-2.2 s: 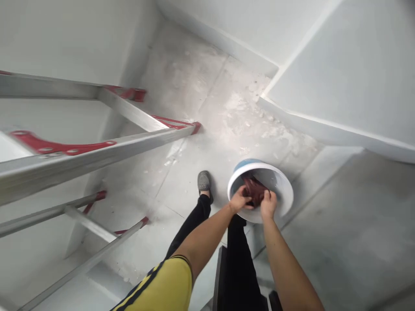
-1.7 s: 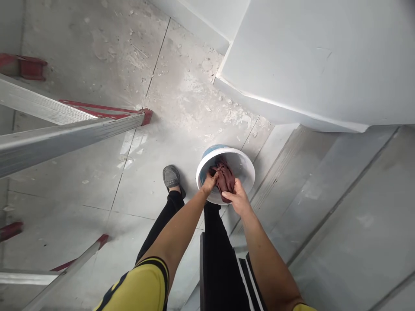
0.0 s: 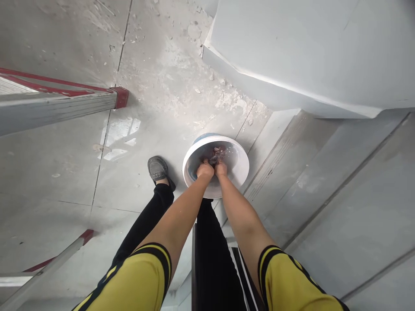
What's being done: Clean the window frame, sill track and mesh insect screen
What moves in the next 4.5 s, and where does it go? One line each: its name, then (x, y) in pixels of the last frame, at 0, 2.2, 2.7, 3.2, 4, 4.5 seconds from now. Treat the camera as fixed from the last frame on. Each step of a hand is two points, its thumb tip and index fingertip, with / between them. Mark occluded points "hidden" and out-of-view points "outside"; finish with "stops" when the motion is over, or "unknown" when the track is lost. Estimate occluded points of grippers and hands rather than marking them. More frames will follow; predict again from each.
dark red cloth: (215, 157) (216, 175) (215, 167) (215, 171) (214, 186) (214, 179)
left hand: (211, 167)/(207, 161) (209, 167)/(217, 173) (221, 186)/(206, 164) (217, 173)/(216, 170) (221, 184)/(219, 189) (221, 188)/(211, 182)
right hand: (217, 164)/(214, 162) (222, 160)/(212, 156) (211, 157)/(212, 160) (228, 156)/(227, 150) (214, 166)/(218, 165) (208, 162)/(208, 164)

